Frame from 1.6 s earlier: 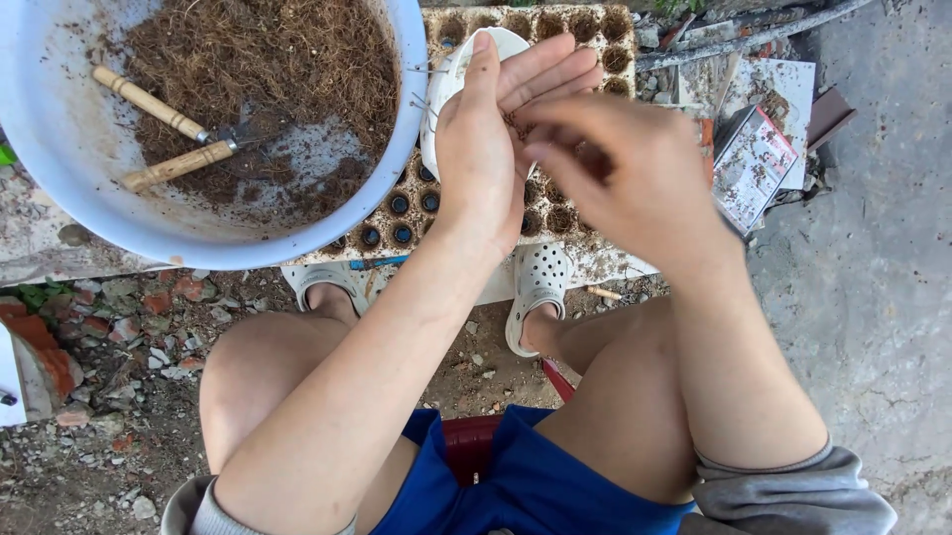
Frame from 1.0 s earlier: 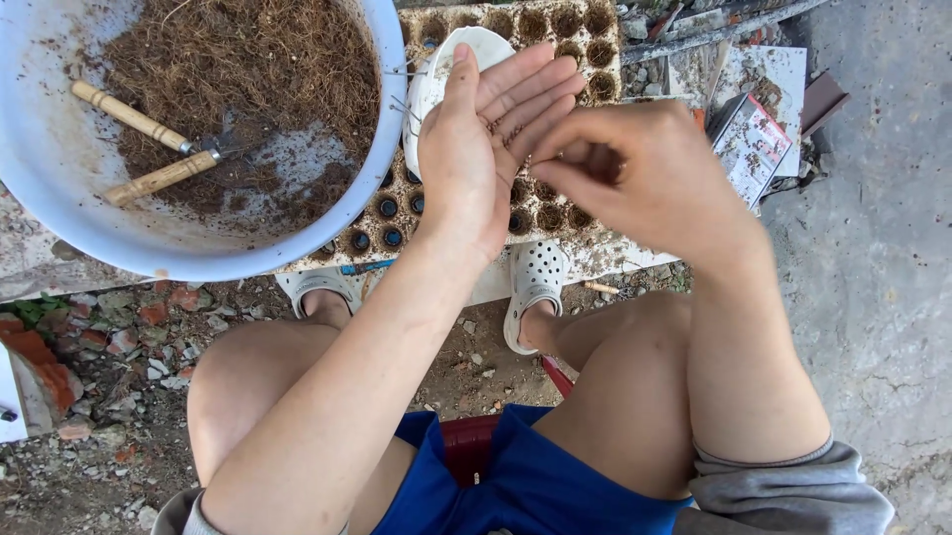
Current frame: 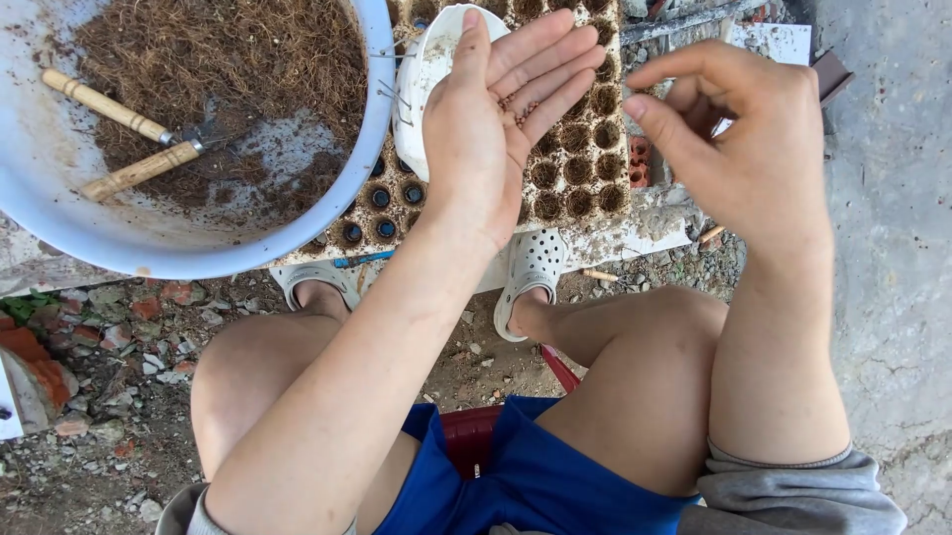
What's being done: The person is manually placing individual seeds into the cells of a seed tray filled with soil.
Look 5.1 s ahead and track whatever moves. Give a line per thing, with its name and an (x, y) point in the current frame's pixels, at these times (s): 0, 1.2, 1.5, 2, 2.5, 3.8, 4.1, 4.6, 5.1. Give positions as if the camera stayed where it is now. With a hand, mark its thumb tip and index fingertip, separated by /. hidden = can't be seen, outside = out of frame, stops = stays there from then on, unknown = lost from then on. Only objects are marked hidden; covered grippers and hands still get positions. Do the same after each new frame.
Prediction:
left hand: (470, 21)/(570, 24) (482, 73)/(561, 74) (494, 76)/(575, 85) (480, 57)/(566, 60) (488, 74)/(567, 80) (468, 49)/(553, 52) (496, 63)/(576, 71) (513, 79)/(578, 85) (536, 95)/(591, 104)
right hand: (630, 98)/(633, 86) (532, 180)/(551, 193) (536, 175)/(548, 178) (533, 154)/(514, 151) (537, 172)/(550, 170) (522, 156)/(509, 152) (545, 143)/(541, 143) (554, 141)/(578, 142) (563, 152)/(590, 148)

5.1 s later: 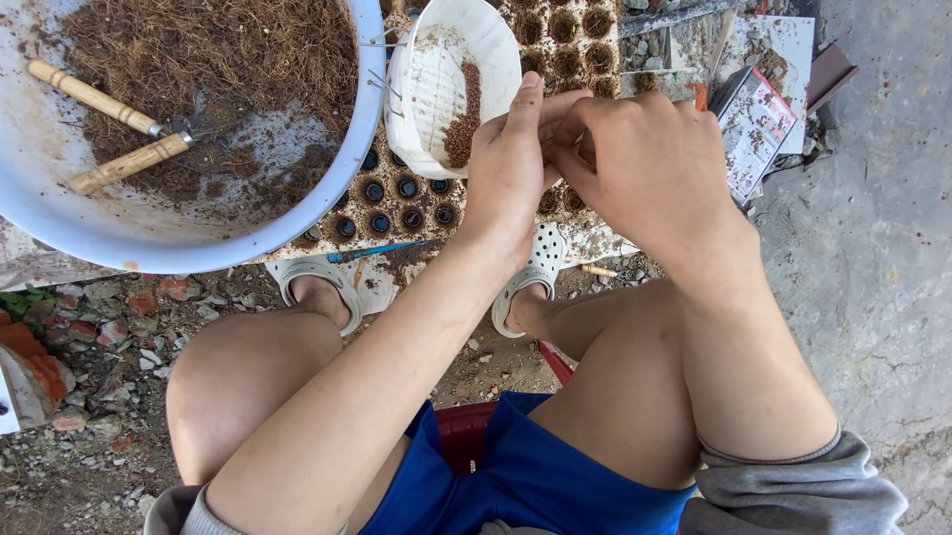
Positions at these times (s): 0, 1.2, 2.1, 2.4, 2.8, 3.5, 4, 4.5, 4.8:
handful of small brown seeds: hidden (523, 139) hidden hidden hidden hidden (525, 118) (510, 118) hidden
left hand: (531, 83)/(588, 93) (503, 56)/(567, 66) (506, 47)/(572, 56) (503, 50)/(566, 62) (501, 52)/(564, 64) (509, 58)/(566, 66) (493, 43)/(559, 52) (478, 32)/(542, 29) (485, 39)/(544, 40)
right hand: (558, 142)/(587, 138) (661, 165)/(663, 174) (542, 135)/(535, 137) (545, 144)/(526, 137) (542, 145)/(527, 138) (563, 115)/(573, 114) (593, 121)/(602, 125) (582, 65)/(578, 45) (546, 96)/(550, 92)

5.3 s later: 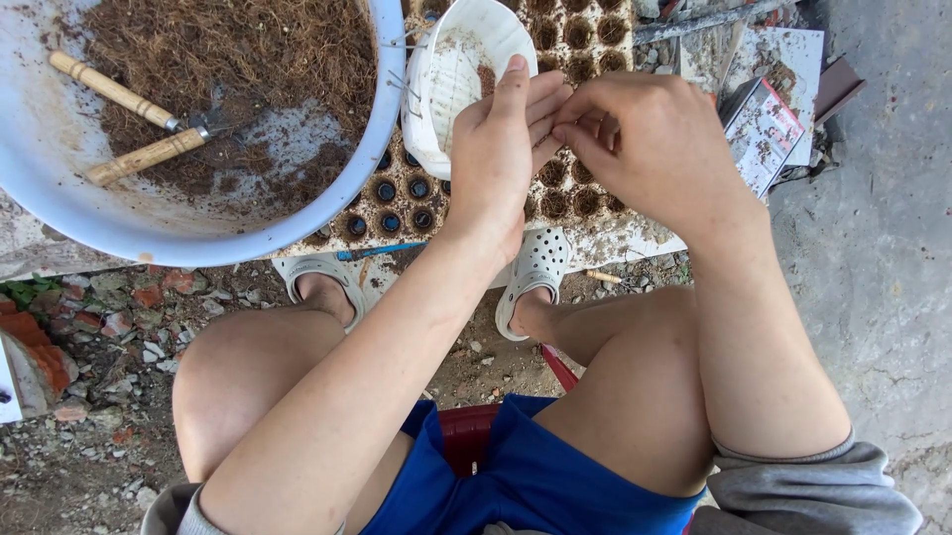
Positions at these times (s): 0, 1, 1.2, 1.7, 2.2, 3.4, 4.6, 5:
left hand: (518, 66)/(560, 73) (502, 45)/(547, 47) (506, 45)/(553, 47) (512, 42)/(562, 41) (532, 52)/(572, 56) (514, 45)/(563, 48) (500, 45)/(558, 54) (499, 45)/(555, 45)
right hand: (569, 125)/(571, 127) (625, 144)/(628, 151) (604, 113)/(607, 111) (577, 92)/(591, 99) (561, 114)/(568, 116) (668, 138)/(669, 139) (544, 138)/(517, 134) (551, 104)/(556, 108)

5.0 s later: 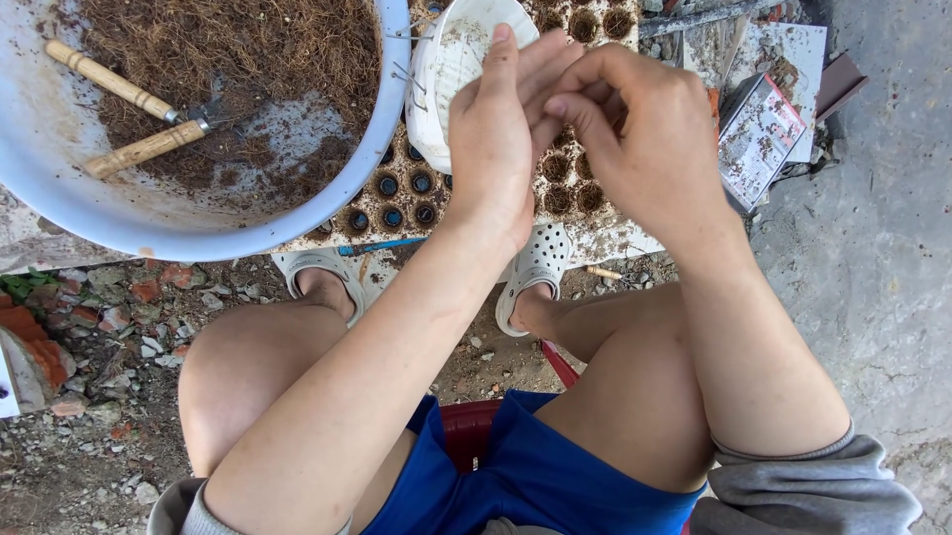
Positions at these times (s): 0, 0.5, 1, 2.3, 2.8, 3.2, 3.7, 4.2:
handful of small brown seeds: hidden (502, 105) hidden (521, 116) (524, 120) (527, 122) (530, 125) (534, 128)
left hand: (504, 35)/(561, 36) (445, 10)/(522, 3) (457, 19)/(533, 18) (479, 23)/(556, 21) (488, 18)/(569, 21) (490, 27)/(569, 35) (508, 39)/(578, 50) (497, 32)/(570, 39)
right hand: (556, 96)/(561, 100) (577, 100)/(583, 100) (509, 120)/(496, 103) (628, 108)/(631, 111) (556, 102)/(551, 80) (541, 133)/(542, 133) (550, 134)/(564, 132) (623, 89)/(634, 108)

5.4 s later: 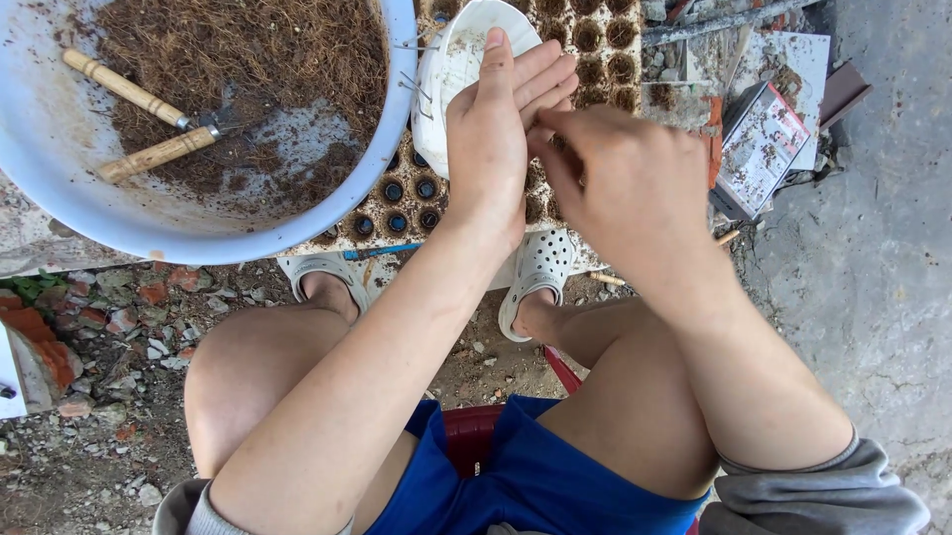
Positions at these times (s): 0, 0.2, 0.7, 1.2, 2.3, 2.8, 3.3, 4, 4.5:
left hand: (495, 38)/(562, 47) (494, 45)/(556, 56) (520, 53)/(572, 67) (526, 54)/(571, 66) (528, 39)/(584, 48) (534, 44)/(584, 54) (527, 33)/(583, 44) (521, 17)/(587, 20) (547, 15)/(634, 17)
right hand: (543, 139)/(539, 124) (533, 141)/(530, 140) (555, 142)/(558, 150) (563, 135)/(557, 147) (588, 86)/(637, 81) (587, 95)/(589, 101) (651, 84)/(644, 92) (616, 44)/(626, 46) (607, 103)/(597, 105)

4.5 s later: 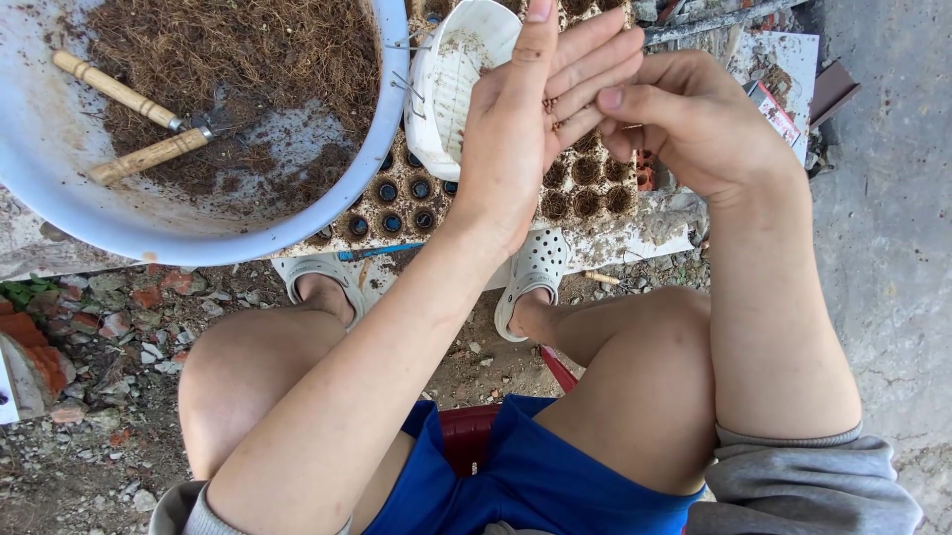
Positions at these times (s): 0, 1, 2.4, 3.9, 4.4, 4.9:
handful of small brown seeds: (552, 113) hidden hidden hidden hidden (515, 109)
left hand: (538, 15)/(624, 17) (535, 37)/(576, 41) (510, 38)/(549, 37) (509, 26)/(564, 33) (479, 18)/(539, 17) (481, 10)/(545, 2)
right hand: (599, 103)/(590, 104) (585, 119)/(574, 125) (644, 89)/(634, 98) (544, 136)/(541, 140) (603, 76)/(603, 82) (602, 39)/(602, 33)

